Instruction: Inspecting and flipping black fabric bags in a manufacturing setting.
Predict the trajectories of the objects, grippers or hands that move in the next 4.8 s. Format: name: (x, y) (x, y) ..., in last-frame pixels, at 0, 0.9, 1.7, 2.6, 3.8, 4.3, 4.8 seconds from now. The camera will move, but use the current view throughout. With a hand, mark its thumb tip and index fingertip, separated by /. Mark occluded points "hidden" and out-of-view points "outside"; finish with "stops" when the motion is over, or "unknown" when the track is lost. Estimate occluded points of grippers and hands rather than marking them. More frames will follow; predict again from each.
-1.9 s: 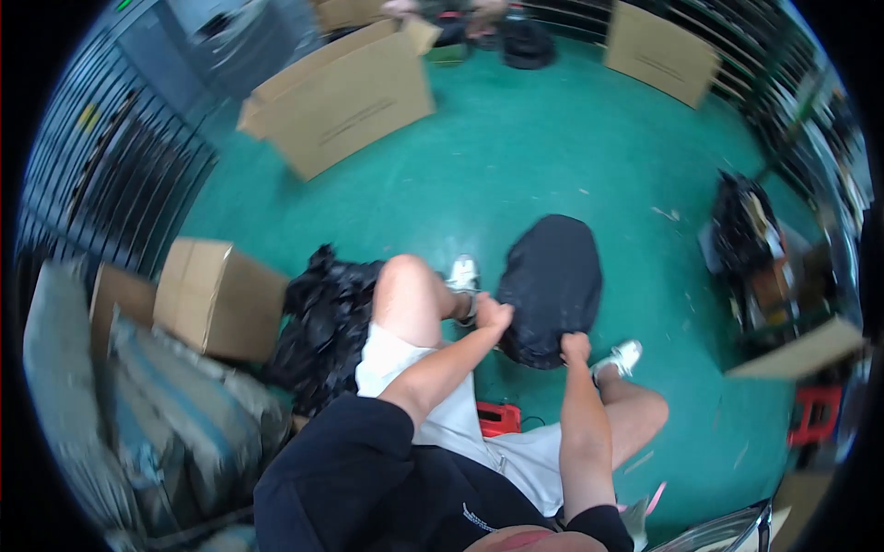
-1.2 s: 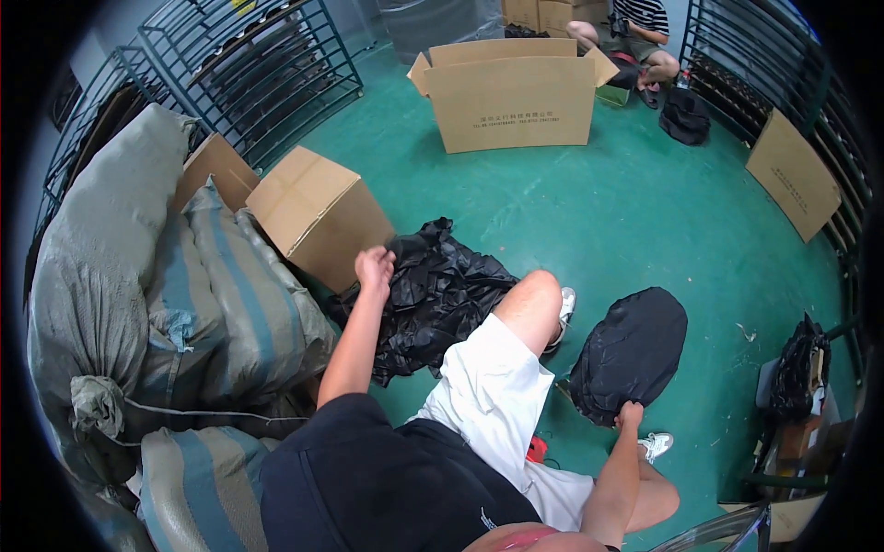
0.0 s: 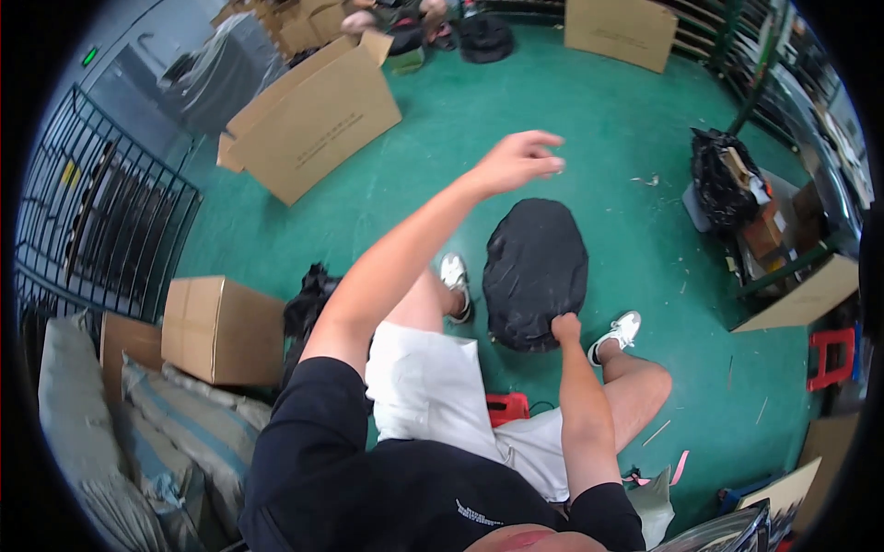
black fabric bag: hidden (381, 360) (377, 369) (366, 364) (429, 183) (568, 204) (578, 210)
left hand: (555, 165)/(556, 144) (385, 370)/(367, 362) (383, 375)/(360, 375) (362, 366)/(356, 369) (405, 138)/(425, 155) (519, 152)/(550, 164) (544, 170)/(546, 172)
right hand: (559, 316)/(561, 321) (636, 311)/(644, 311) (631, 336)/(632, 338) (625, 327)/(624, 329) (606, 315)/(607, 312) (611, 225)/(611, 215) (620, 220)/(618, 212)

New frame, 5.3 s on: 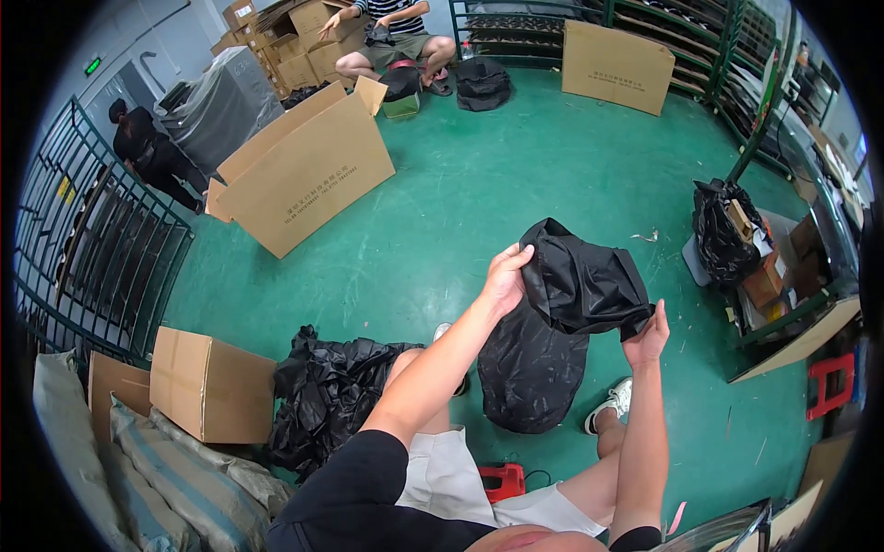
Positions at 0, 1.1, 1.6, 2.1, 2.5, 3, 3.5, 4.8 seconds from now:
black fabric bag: (583, 282) (571, 301) (570, 298) (560, 302) (577, 338) (596, 335) (580, 332) (576, 341)
left hand: (531, 247)/(536, 247) (507, 236)/(507, 237) (503, 233)/(509, 234) (537, 260)/(544, 267) (589, 321)/(579, 316) (578, 310)/(572, 307) (571, 269)/(573, 294) (555, 285)/(576, 270)
right hand: (659, 301)/(639, 290) (642, 302)/(653, 304) (650, 301)/(653, 294) (611, 309)/(638, 295) (580, 331)/(588, 321) (644, 313)/(626, 304) (644, 315)/(637, 307) (681, 331)/(650, 287)

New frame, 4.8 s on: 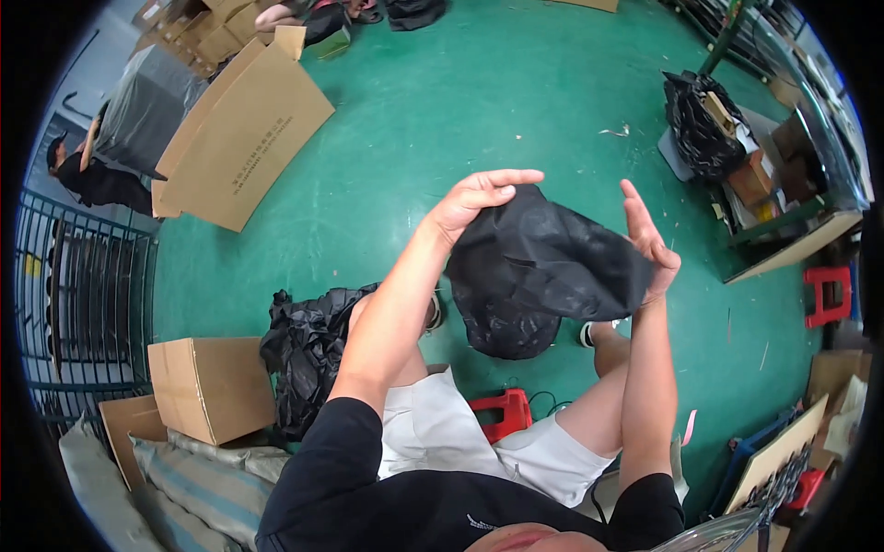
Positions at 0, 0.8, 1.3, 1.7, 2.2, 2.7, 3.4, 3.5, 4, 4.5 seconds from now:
black fabric bag: (550, 258) (551, 236) (577, 228) (576, 233) (544, 209) (561, 212) (569, 199) (566, 187) (540, 118) (511, 238)
left hand: (513, 195)/(536, 174) (470, 167)/(481, 158) (494, 179)/(511, 157) (521, 189)/(528, 177) (480, 171)/(474, 146) (504, 183)/(485, 138) (499, 168)/(506, 147) (499, 146)/(504, 134) (469, 95)/(446, 77) (470, 261)/(453, 258)
right hand: (675, 238)/(629, 186) (638, 241)/(616, 223) (658, 211)/(629, 196) (673, 214)/(639, 196) (619, 214)/(594, 202) (648, 219)/(623, 197) (628, 202)/(614, 189) (626, 175)/(612, 164) (610, 118)/(596, 111) (549, 257)/(559, 261)

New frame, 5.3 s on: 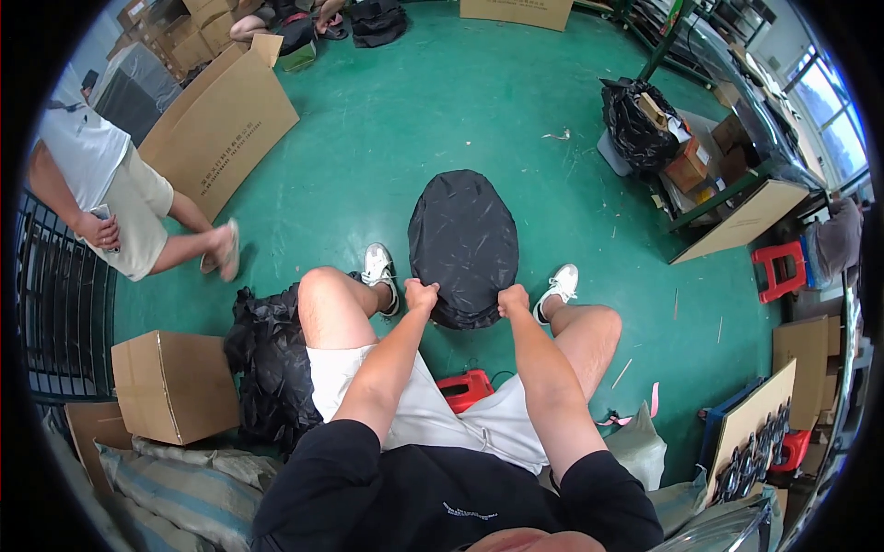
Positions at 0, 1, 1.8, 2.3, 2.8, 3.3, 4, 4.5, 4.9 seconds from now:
black fabric bag: hidden hidden (343, 390) (346, 392) (334, 399) (254, 415) (209, 258) (420, 185) (480, 212)
left hand: (437, 285)/(419, 283) (296, 311)/(287, 313) (316, 375)/(322, 378) (317, 387)/(325, 393) (305, 402)/(307, 404) (244, 416)/(252, 412) (166, 242)/(183, 231) (371, 123)/(413, 127) (466, 153)/(493, 166)
right hand: (503, 291)/(503, 300) (590, 259)/(589, 261) (594, 267)/(592, 267) (596, 272)/(595, 271) (580, 262)/(579, 262) (560, 255)/(559, 254) (558, 262)/(557, 260) (513, 245)/(510, 239) (476, 205)/(459, 212)

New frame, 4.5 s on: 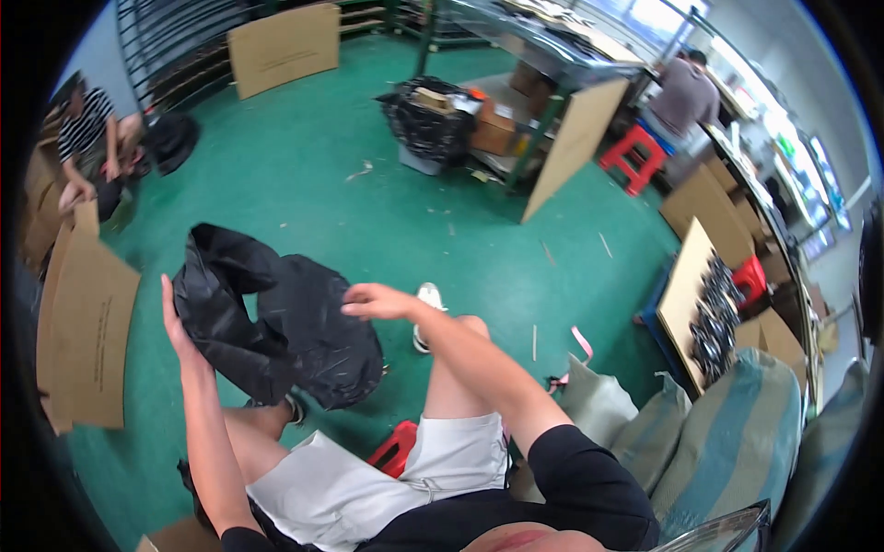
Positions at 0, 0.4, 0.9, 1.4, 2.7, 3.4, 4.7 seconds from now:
black fabric bag: (228, 313) (299, 299) (291, 274) (302, 260) (313, 264) (321, 234) (306, 296)
left hand: (164, 281)/(196, 265) (258, 254)/(286, 252) (248, 270)/(251, 268) (297, 284)/(275, 268) (235, 270)/(255, 260) (305, 278)/(319, 295) (303, 283)/(291, 261)
right hand: (347, 309)/(345, 303) (293, 294)/(286, 307) (288, 295)/(295, 292) (284, 269)/(294, 289) (395, 216)/(350, 229) (371, 223)/(339, 222) (329, 266)/(324, 234)

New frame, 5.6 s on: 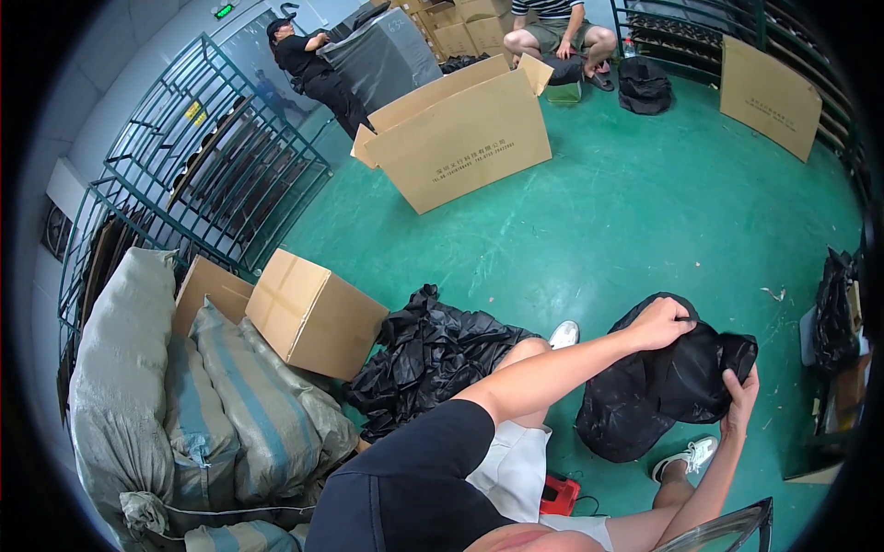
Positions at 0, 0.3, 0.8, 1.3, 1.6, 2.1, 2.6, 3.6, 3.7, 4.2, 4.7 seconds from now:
black fabric bag: (696, 373) (694, 375) (690, 372) (694, 385) (690, 392) (680, 390) (673, 390) (681, 386) (689, 390) (693, 385) (708, 396)
left hand: (685, 328)/(679, 332) (692, 322)/(695, 331) (700, 307)/(702, 330) (700, 317)/(704, 340) (700, 357)/(703, 354) (704, 334)/(691, 354) (704, 333)/(695, 353) (699, 327)/(704, 341) (693, 346)/(711, 350) (691, 342)/(712, 339) (698, 353)/(694, 364)
right hand: (730, 370)/(737, 353) (736, 383)/(738, 361) (738, 373)/(732, 358) (749, 383)/(733, 366) (745, 380)/(729, 361) (728, 397)/(716, 377) (727, 380)/(721, 359) (720, 407)/(712, 374) (738, 394)/(729, 372) (761, 402)/(736, 373) (759, 421)/(754, 382)

